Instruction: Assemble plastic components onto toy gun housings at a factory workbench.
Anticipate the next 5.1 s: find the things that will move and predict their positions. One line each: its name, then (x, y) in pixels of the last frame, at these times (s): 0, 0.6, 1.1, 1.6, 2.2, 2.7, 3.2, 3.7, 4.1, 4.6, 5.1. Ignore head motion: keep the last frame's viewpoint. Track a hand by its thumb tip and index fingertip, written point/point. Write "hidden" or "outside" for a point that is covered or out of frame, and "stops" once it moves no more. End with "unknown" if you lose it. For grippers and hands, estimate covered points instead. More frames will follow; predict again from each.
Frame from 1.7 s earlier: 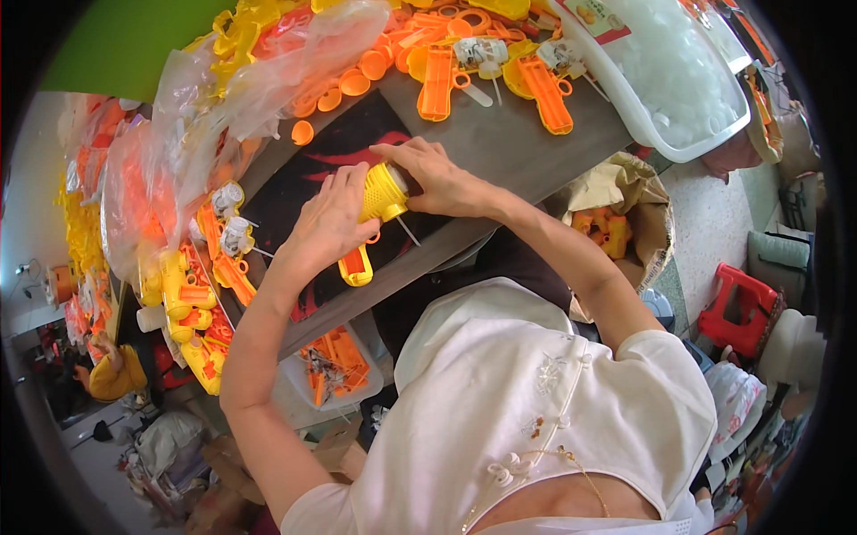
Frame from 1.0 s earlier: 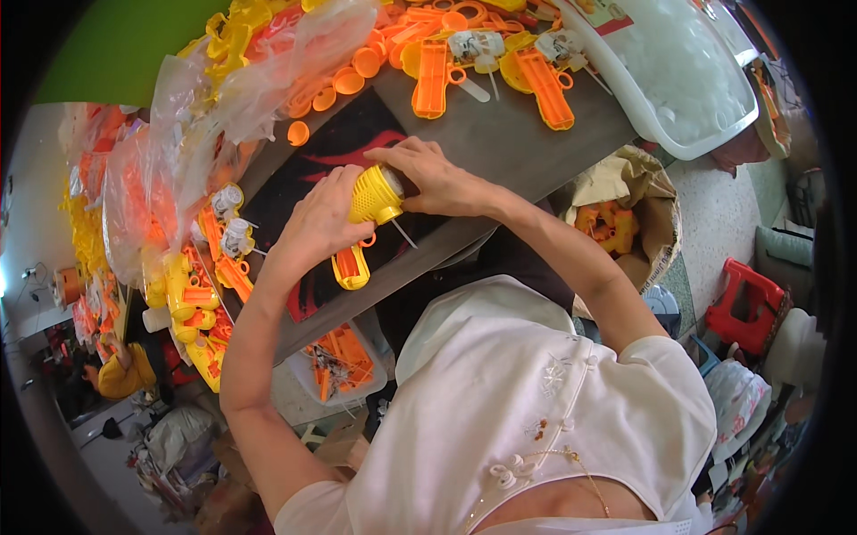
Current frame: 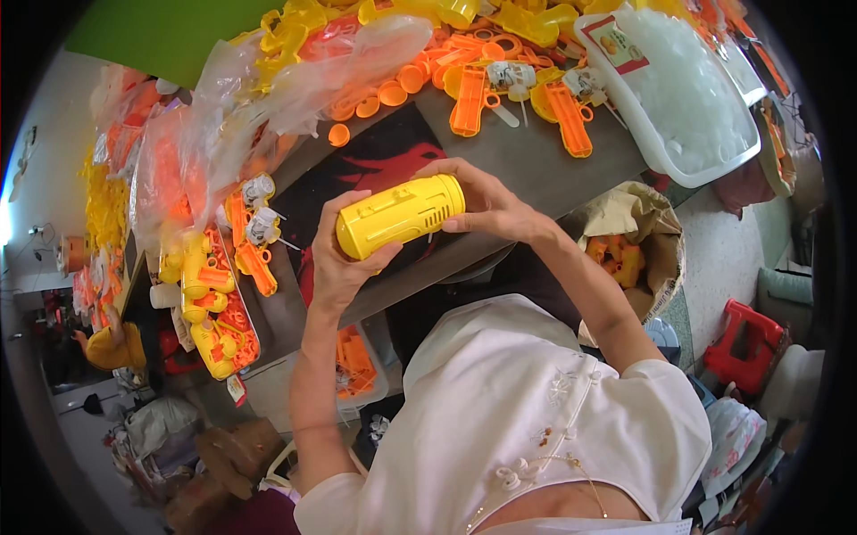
yellow and orange toy gun: (399, 217) (345, 225) (325, 229) (295, 242) (341, 186) (371, 199) (367, 217) (347, 221) (263, 259) (263, 259) (262, 283)
toy gun base with orange grip and motor: (257, 250) (257, 250) (257, 250) (257, 250) (257, 250) (257, 250) (257, 250) (266, 244) (271, 248) (412, 206) (395, 219)
left hand: (401, 253)/(365, 191) (391, 230)/(358, 189) (371, 240)/(348, 179) (307, 268)/(269, 194) (370, 234)/(342, 191) (407, 219)/(376, 173) (331, 223)/(291, 198) (279, 255)/(244, 217) (284, 256)/(246, 207) (424, 239)/(403, 174) (335, 224)/(312, 202)
right hand: (443, 231)/(419, 174) (379, 246)/(356, 172) (390, 229)/(363, 156) (405, 229)/(380, 185) (417, 232)/(409, 201) (399, 231)/(382, 166) (428, 214)/(405, 163) (407, 222)/(382, 183) (346, 171)/(334, 149) outside (407, 24)/(408, 21)

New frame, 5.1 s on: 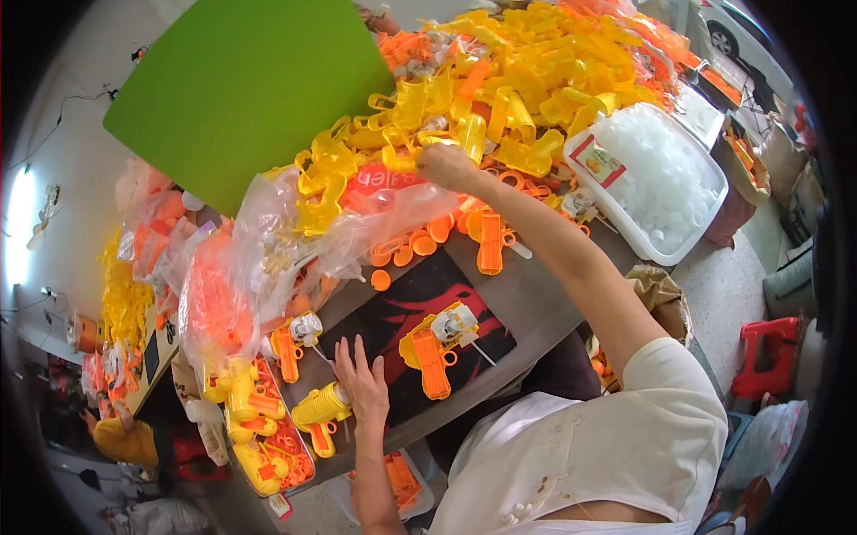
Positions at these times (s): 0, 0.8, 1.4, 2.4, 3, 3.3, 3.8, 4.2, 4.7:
toy gun base with orange grip and motor: (437, 345) (437, 345) (430, 367) (429, 376) (427, 369) (427, 367) (455, 354) (443, 362) (422, 349)
yellow housing half shell: (403, 155) (431, 309) (444, 323) (449, 329) (438, 330) (438, 334) (451, 346) (439, 350) (398, 349)
left hand: (380, 356)/(357, 337) (430, 339)/(406, 295) (449, 343)/(439, 297) (439, 352)/(434, 312) (437, 355)/(426, 300) (437, 352)/(413, 314) (465, 359)/(445, 327) (448, 375)/(413, 338) (435, 368)/(397, 321)
right hand: (424, 167)/(423, 163) (425, 271)/(416, 283) (471, 331)/(446, 284) (470, 334)/(445, 295) (455, 339)/(445, 298) (469, 346)/(457, 307) (451, 352)/(444, 321) (469, 360)/(450, 305) (468, 355)/(447, 307)

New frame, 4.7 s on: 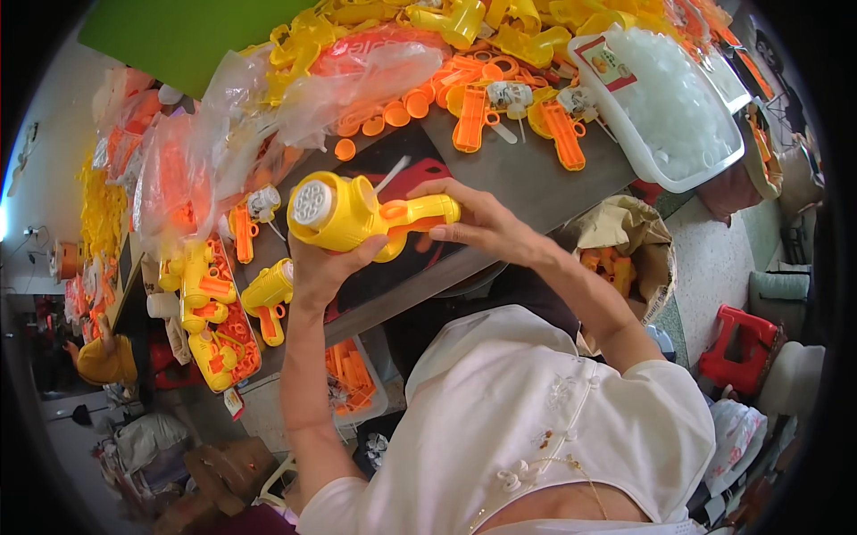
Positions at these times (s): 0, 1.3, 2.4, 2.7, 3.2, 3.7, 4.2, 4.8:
toy gun base with orange grip and motor: (375, 217) (395, 210) (281, 223) stops
yellow housing half shell: (348, 217) (376, 197) (271, 216) stops
toy gun base with orange grip and motor: (252, 221) (262, 213) (407, 213) (415, 221) (410, 229) (390, 236) (383, 264) (383, 266)
yellow housing half shell: hidden hidden hidden (316, 26) outside (386, 188) (408, 213) (405, 215)
left hand: (388, 242)/(351, 184) (264, 236)/(253, 187) (403, 251)/(388, 184) (409, 262)/(395, 191) (408, 251)/(382, 176) (383, 219)/(376, 162) (405, 237)/(405, 189) (397, 238)/(395, 194)
right hand: (429, 233)/(412, 175) (439, 248)/(415, 206) (440, 11)/(441, 9) (344, 41)/(337, 38) outside (446, 157)/(429, 148) (435, 223)/(412, 171) (430, 226)/(407, 177)

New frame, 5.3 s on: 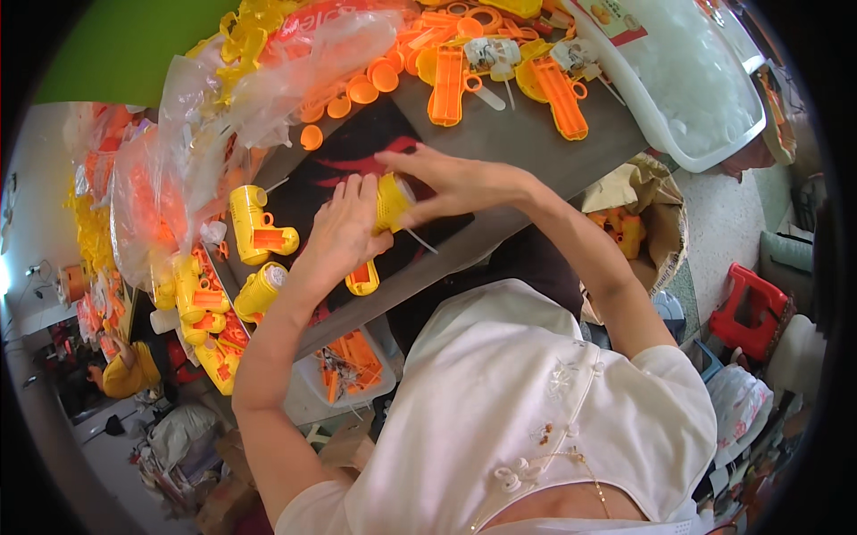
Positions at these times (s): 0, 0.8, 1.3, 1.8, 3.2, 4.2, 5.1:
toy gun base with orange grip and motor: (364, 267) (379, 243) (365, 250) (319, 229) (277, 214) (271, 226) (271, 226)
yellow housing half shell: (386, 205) (373, 230) (360, 234) (289, 234) (260, 191) (257, 214) (257, 214)
toy gun base with orange grip and motor: (458, 74) (458, 74) (458, 74) (458, 74) (452, 76) (390, 209) (367, 249)
left hand: (380, 237)/(370, 182) (396, 241)/(368, 200) (371, 251)/(340, 196) (340, 244)/(303, 196) (272, 202)/(240, 187) (405, 242)/(366, 202) (348, 234)/(273, 198)
right hand: (409, 217)/(382, 161) (379, 238)/(361, 192) (392, 247)/(359, 180) (390, 228)/(369, 190) (484, 79)/(468, 31) (377, 24)/(369, 15) (288, 51)/(293, 53)

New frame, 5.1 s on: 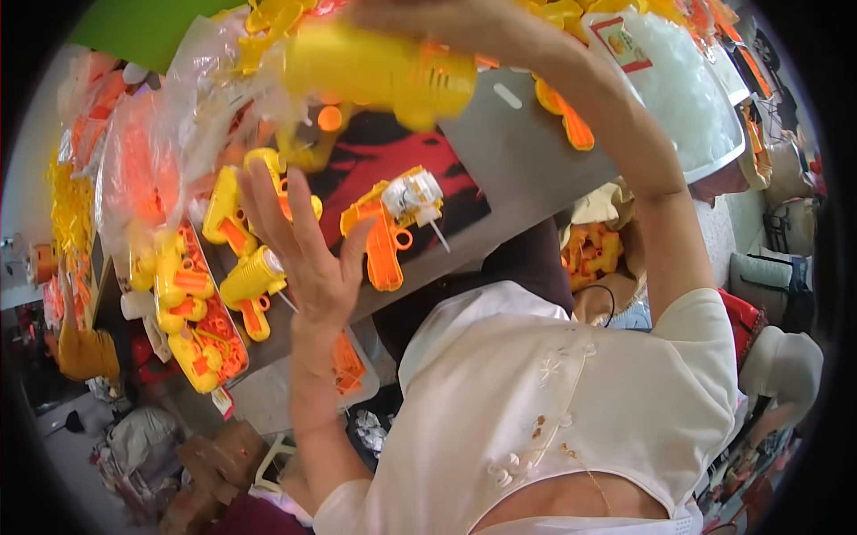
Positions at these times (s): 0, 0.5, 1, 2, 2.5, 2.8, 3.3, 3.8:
toy gun base with orange grip and motor: (388, 222) (388, 222) (388, 258) (382, 267) (390, 260) (409, 238) (404, 227) (352, 193)
yellow housing half shell: (375, 74) (385, 202) (408, 202) (415, 201) (413, 218) (409, 226) (401, 218) (320, 194)
left hand: (380, 215)/(317, 160) (379, 232)/(364, 184) (404, 227)/(395, 168) (395, 232)/(393, 181) (407, 244)/(388, 200) (425, 238)/(399, 195) (390, 240)/(371, 179) (363, 220)/(324, 170)
right hand: (369, 16)/(363, 23) (448, 168)/(417, 133) (437, 212)/(407, 152) (423, 221)/(402, 160) (421, 211)/(411, 189) (402, 246)/(385, 191) (419, 236)/(392, 161) (419, 208)/(401, 172)

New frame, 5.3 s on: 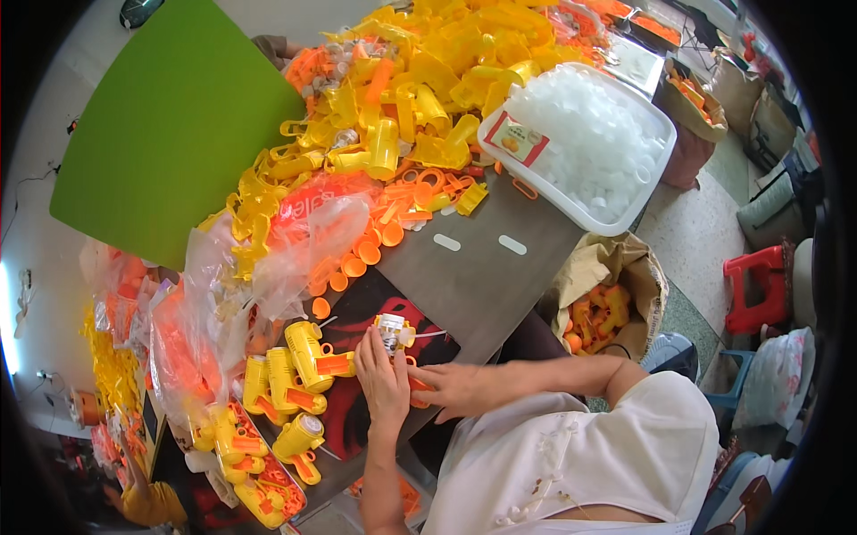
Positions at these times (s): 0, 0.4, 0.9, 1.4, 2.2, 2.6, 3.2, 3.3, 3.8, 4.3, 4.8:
toy gun base with orange grip and motor: (399, 348) (403, 361) (408, 369) (381, 384) (402, 394) (395, 377) (383, 365) (382, 364) (394, 367) (396, 402) (394, 406)
yellow housing half shell: hidden hidden (329, 100) (387, 299) (395, 350) (363, 357) (409, 408) (411, 402) (378, 394) (397, 355) (398, 358)
left hand: (399, 353)/(371, 328) (405, 377)/(388, 339) (416, 388)/(397, 347) (371, 346)/(360, 299) (400, 370)/(374, 338) (383, 379)/(353, 340) (406, 428)/(396, 391) (406, 424)/(399, 387) (395, 419)/(375, 370) (400, 376)/(384, 338) (399, 379)/(385, 340)
right hand: (441, 410)/(414, 389) (384, 137)/(374, 129) (357, 111)/(350, 103) (311, 273)/(319, 283) (433, 340)/(392, 312) (438, 334)/(396, 306) (407, 348)/(394, 327) (408, 347)/(394, 327) (408, 350)/(391, 324) (431, 355)/(396, 322) (426, 357)/(395, 324)

